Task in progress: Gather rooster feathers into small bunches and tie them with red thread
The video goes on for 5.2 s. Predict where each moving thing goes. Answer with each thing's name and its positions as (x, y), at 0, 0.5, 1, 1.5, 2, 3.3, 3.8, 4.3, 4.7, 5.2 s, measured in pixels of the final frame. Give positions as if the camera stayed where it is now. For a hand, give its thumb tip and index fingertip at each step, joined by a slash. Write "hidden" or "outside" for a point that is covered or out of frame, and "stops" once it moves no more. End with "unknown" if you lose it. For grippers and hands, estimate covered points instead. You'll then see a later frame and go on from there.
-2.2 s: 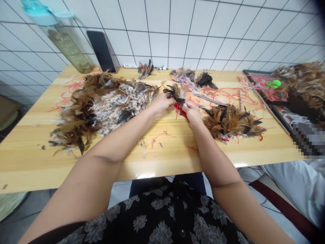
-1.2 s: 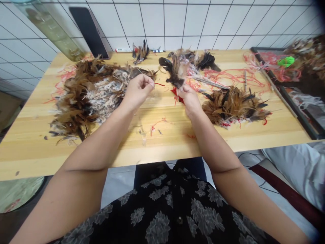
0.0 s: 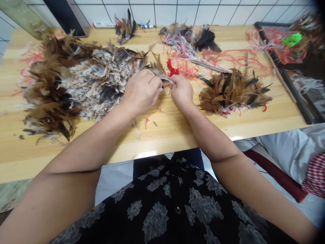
bunch of black and brown feathers: (158, 69) (157, 73) (157, 89) (144, 72) (164, 57) (161, 57) (157, 60) (157, 60) (156, 61) (152, 64)
short piece of red thread: (166, 85) (163, 84) (161, 86) (163, 85) (166, 84) (164, 82) (163, 84) (163, 87) (161, 86) (160, 89)
left hand: (165, 93)/(154, 91) (163, 87)/(150, 88) (157, 84)/(151, 87) unknown
right hand: (167, 82)/(168, 87) (167, 84)/(168, 88) (165, 89)/(164, 92) (154, 82)/(161, 88) (164, 83)/(168, 83) (160, 80)/(169, 84) (157, 86)/(164, 87) (158, 85)/(164, 86) (153, 86)/(163, 88) (157, 92)/(161, 90)

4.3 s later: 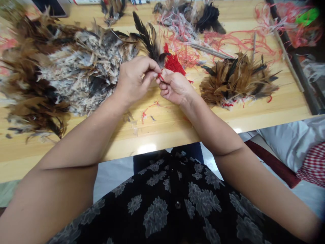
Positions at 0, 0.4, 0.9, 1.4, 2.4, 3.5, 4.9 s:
bunch of black and brown feathers: (151, 43) (150, 44) (146, 49) (145, 47) (143, 44) (145, 48) (150, 69)
short piece of red thread: (160, 77) (157, 76) (157, 80) (157, 72) (154, 69) (155, 72) (153, 69)
left hand: (160, 71)/(162, 72) (159, 71)/(160, 75) (157, 77)/(157, 81) (158, 69)/(150, 72) (156, 72)/(150, 66) (154, 70)/(155, 74) (147, 70)/(145, 65)
right hand: (154, 74)/(161, 76) (149, 76)/(159, 78) (154, 82)/(158, 80) (152, 74)/(159, 76) (152, 71)/(160, 76) (152, 72)/(160, 77) (154, 67)/(157, 64)

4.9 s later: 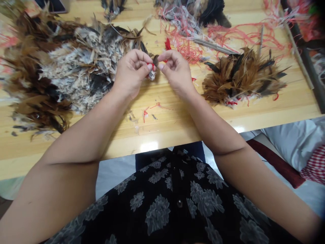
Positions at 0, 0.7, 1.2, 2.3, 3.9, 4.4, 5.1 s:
bunch of black and brown feathers: (151, 66) (154, 68) (155, 70) (152, 57) (158, 56) (161, 66) (150, 39)
left hand: (148, 68)/(146, 62) (158, 68)/(150, 66) (159, 66)/(150, 66) (152, 73)/(148, 66) (145, 67)/(142, 61) (144, 54)/(139, 56) (156, 66)/(150, 69)
right hand: (156, 64)/(158, 61) (152, 69)/(157, 69) (158, 69)/(161, 69) (154, 77)/(161, 74) (158, 66)/(169, 73) (156, 63)/(166, 74) (156, 65)/(164, 74)

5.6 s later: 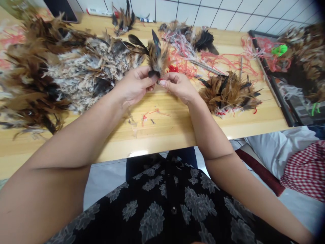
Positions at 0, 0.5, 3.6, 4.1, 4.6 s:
bunch of black and brown feathers: (155, 57) (155, 60) (223, 92) (218, 97) (206, 101)
short piece of red thread: (159, 81) (161, 80) (213, 119) stops
left hand: (168, 78)/(150, 80) (166, 77)/(156, 81) (211, 102)/(212, 109) (198, 98)/(207, 104) (148, 77)/(159, 74)

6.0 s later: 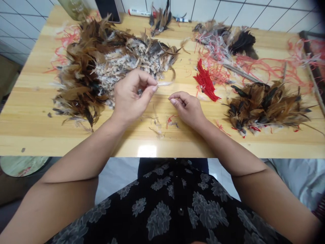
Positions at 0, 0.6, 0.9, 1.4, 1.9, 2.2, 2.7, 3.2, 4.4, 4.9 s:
small tuft of light brown feathers: (168, 79) (181, 97) (156, 82) (150, 86) (156, 85) (162, 85) (183, 72) (181, 70) (176, 73) (175, 73)
left hand: (157, 82)/(157, 83) (174, 99)/(167, 98) (174, 97)/(161, 96) (176, 99)/(161, 99) (175, 93)/(161, 98) (176, 101)/(163, 99) (158, 61)/(151, 60) (155, 66)/(148, 64) (178, 85)/(165, 85) (176, 79)/(162, 76)
right hand: (166, 98)/(165, 100) (164, 96)/(167, 100) (163, 95)/(164, 94) (162, 101)/(164, 106) (163, 99)/(164, 102) (157, 101)/(166, 105) (174, 82)/(178, 90) (175, 82)/(178, 88) (167, 85)/(171, 90) (168, 86)/(170, 90)

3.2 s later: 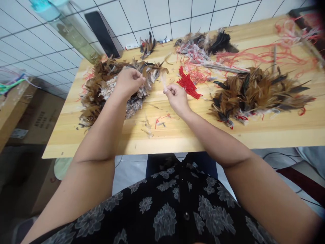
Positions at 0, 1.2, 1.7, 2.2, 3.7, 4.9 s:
left hand: (146, 81)/(139, 81) (156, 91)/(152, 94) (156, 87)/(149, 87) (158, 93)/(153, 93) (152, 88)/(148, 88) (164, 89)/(157, 94)
right hand: (162, 89)/(165, 94) (155, 93)/(161, 96) (155, 93)/(161, 97) (160, 85)/(165, 93) (156, 88)/(166, 96) (158, 90)/(164, 96)

